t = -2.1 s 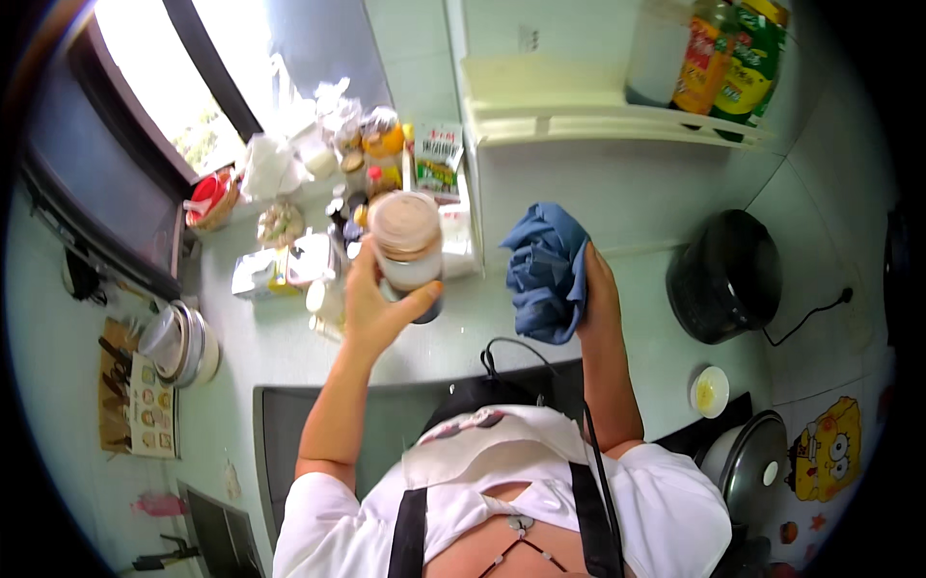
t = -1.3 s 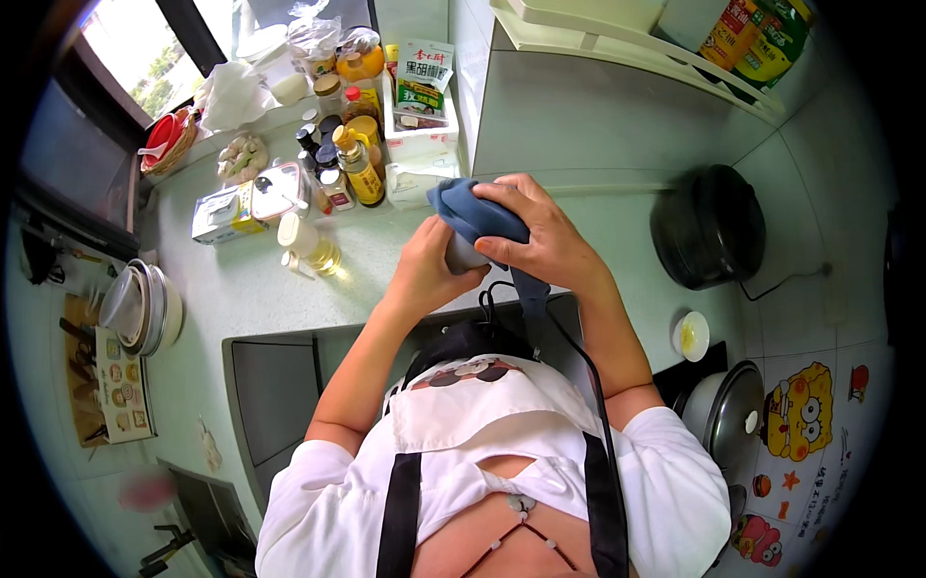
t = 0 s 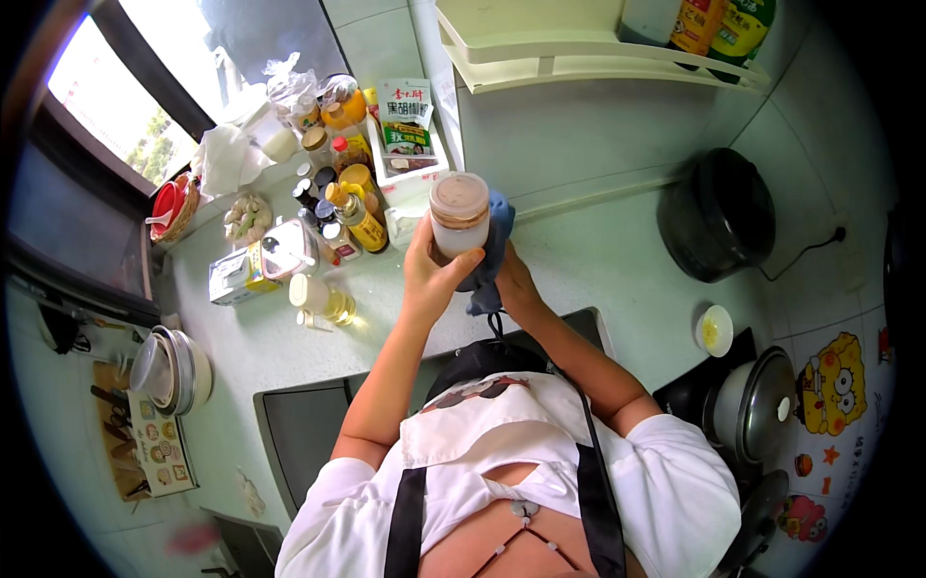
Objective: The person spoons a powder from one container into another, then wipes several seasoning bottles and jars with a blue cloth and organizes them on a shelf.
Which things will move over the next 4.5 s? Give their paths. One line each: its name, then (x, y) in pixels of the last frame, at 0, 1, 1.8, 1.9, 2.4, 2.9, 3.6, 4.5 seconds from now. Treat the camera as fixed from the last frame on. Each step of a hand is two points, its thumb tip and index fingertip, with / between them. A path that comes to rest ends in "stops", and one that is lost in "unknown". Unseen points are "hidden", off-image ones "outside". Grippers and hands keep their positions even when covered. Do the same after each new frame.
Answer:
plastic bottle of dark sauce with stained cap: (460, 228) (450, 234) (430, 239) (441, 238) (472, 235) (472, 240) (437, 268) (403, 285)
blue cloth: (491, 253) (480, 282) (479, 294) (482, 298) (471, 300) (479, 301) (474, 314) (492, 265)
left hand: (480, 253)/(456, 208) (473, 253)/(430, 211) (465, 249)/(414, 225) (469, 256)/(422, 227) (345, 248)/(394, 220) (392, 263)/(402, 263) (447, 277)/(403, 213) (423, 290)/(379, 255)
right hand: (494, 256)/(484, 228) (482, 240)/(454, 242) (474, 241)/(446, 251) (476, 236)/(446, 248) (485, 246)/(454, 257) (488, 244)/(455, 267) (465, 261)/(441, 284) (480, 239)/(472, 241)

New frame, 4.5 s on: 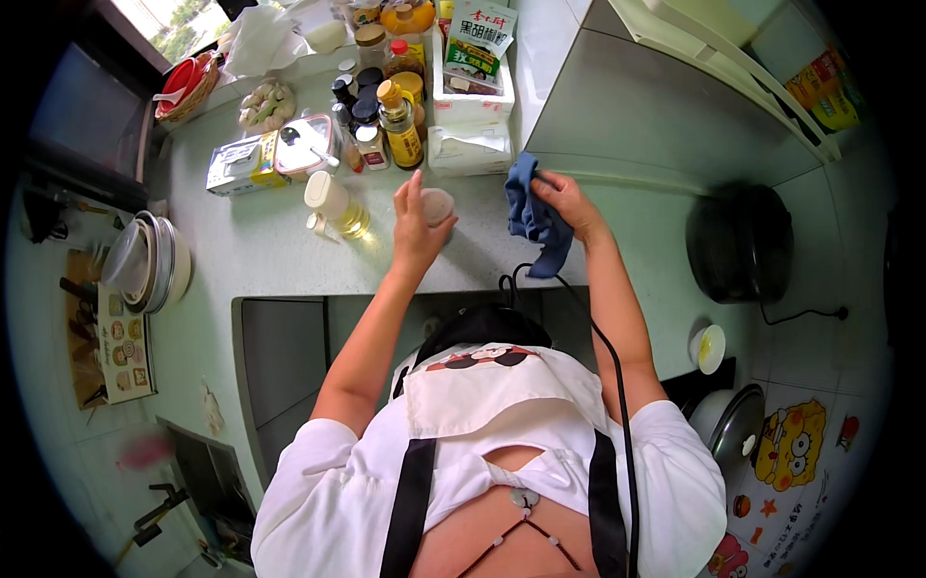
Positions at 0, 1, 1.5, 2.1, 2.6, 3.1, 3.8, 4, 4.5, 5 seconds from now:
blue cloth: (535, 215) (494, 208) (524, 206) (452, 230) (454, 247) (454, 238) (462, 226) (462, 219) (461, 243) (463, 211)
left hand: (452, 221)/(417, 172) (483, 201)/(470, 192) (412, 191)/(409, 179) (440, 203)/(440, 200) (443, 201)/(437, 198) (440, 199)/(435, 197) (438, 199)/(426, 207) (438, 197)/(428, 204) (436, 195)/(431, 200) (436, 196)/(415, 202)
right hand: (532, 185)/(520, 185) (495, 209)/(507, 167) (534, 202)/(540, 182) (444, 224)/(472, 188) (461, 231)/(462, 220) (447, 237)/(463, 206) (461, 218)/(460, 198) (463, 209)/(459, 190) (460, 247)/(463, 201) (456, 206)/(457, 182)

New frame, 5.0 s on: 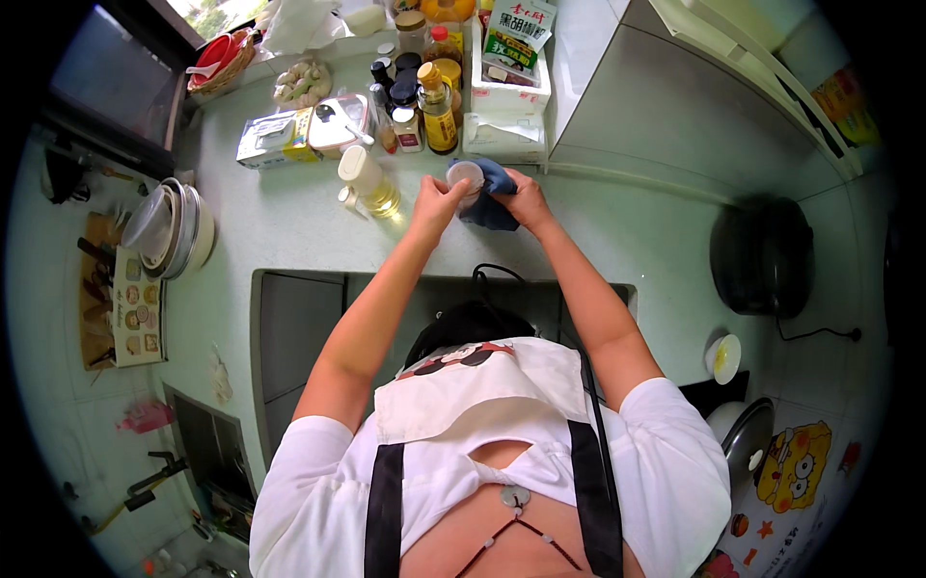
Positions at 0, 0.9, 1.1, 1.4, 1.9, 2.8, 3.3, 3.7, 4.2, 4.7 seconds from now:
blue cloth: (493, 198) (487, 197) (489, 199) (506, 217) (485, 210) (506, 211) (481, 214) (482, 227) (484, 212) (494, 218)
left hand: (468, 181)/(446, 187) (475, 182)/(459, 184) (475, 181)/(460, 182) (477, 180)/(458, 182) (480, 179)/(478, 170) (483, 174)/(472, 170) (477, 177)/(453, 181) (469, 177)/(452, 178) (472, 182)/(463, 172) (464, 181)/(444, 184)
right hand: (487, 193)/(489, 170) (481, 203)/(495, 184) (486, 206)/(495, 192) (505, 217)/(514, 203) (486, 193)/(507, 169) (509, 195)/(508, 184) (471, 213)/(491, 181) (487, 226)/(492, 200) (471, 221)/(485, 185) (497, 222)/(509, 190)

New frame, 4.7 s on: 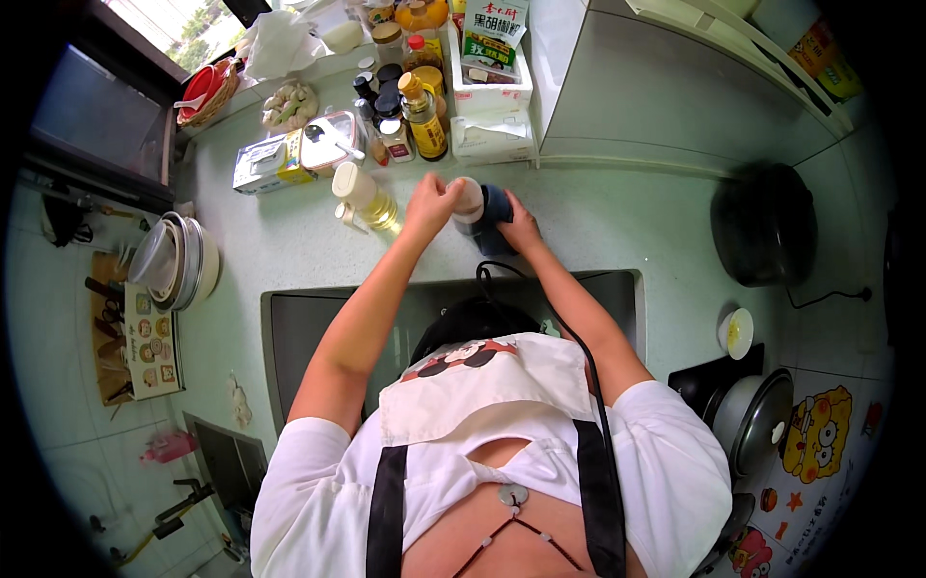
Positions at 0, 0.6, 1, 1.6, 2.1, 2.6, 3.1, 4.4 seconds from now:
plastic bottle of dark sauce with stained cap: (467, 202) (471, 203) (470, 205) (468, 206) (359, 280) (337, 275) (397, 239) (434, 198)
blue cloth: (493, 218) (485, 233) (496, 236) (528, 202) (469, 211) (407, 275) (571, 258) (664, 209)
left hand: (460, 184)/(440, 190) (458, 181)/(453, 207) (454, 186)/(449, 218) (483, 223)/(457, 190) (381, 283)/(351, 267) (354, 280)/(326, 262) (413, 253)/(396, 227) (543, 182)/(543, 152)
right hand: (497, 221)/(506, 189) (490, 233)/(497, 193) (513, 242)/(499, 210) (539, 201)/(542, 175) (472, 225)/(468, 194) (442, 284)/(417, 277) (580, 280)/(574, 261) (690, 205)/(683, 181)

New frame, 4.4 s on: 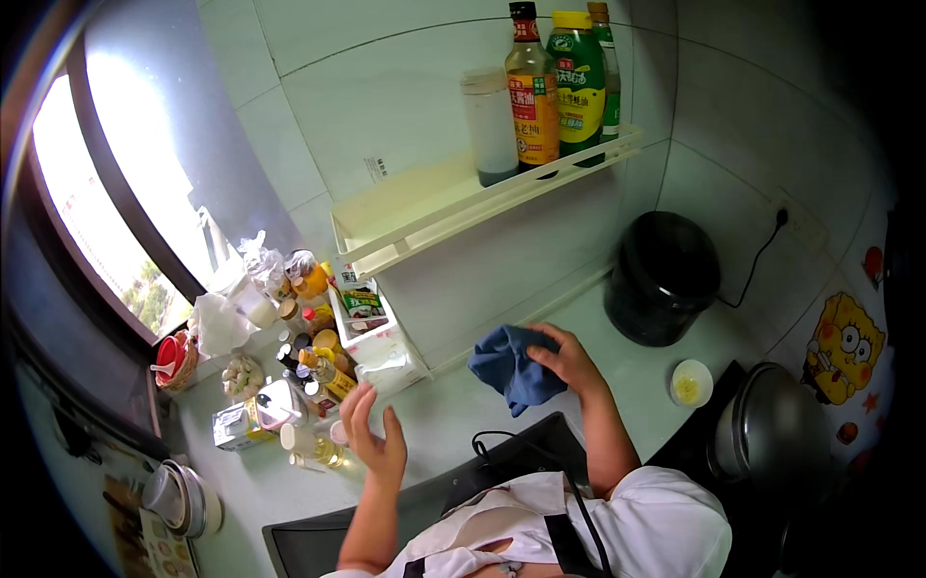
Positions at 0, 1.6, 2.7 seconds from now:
blue cloth: (514, 367) (526, 363) (445, 407)
translucent white plastic bottle, nearly empty: (492, 127) (443, 299) (434, 416)
left hand: (387, 407)/(372, 390) (470, 345)/(416, 270) (448, 429)/(427, 404)
right hand: (529, 351)/(523, 332) (532, 330)/(520, 328) (434, 405)/(437, 387)

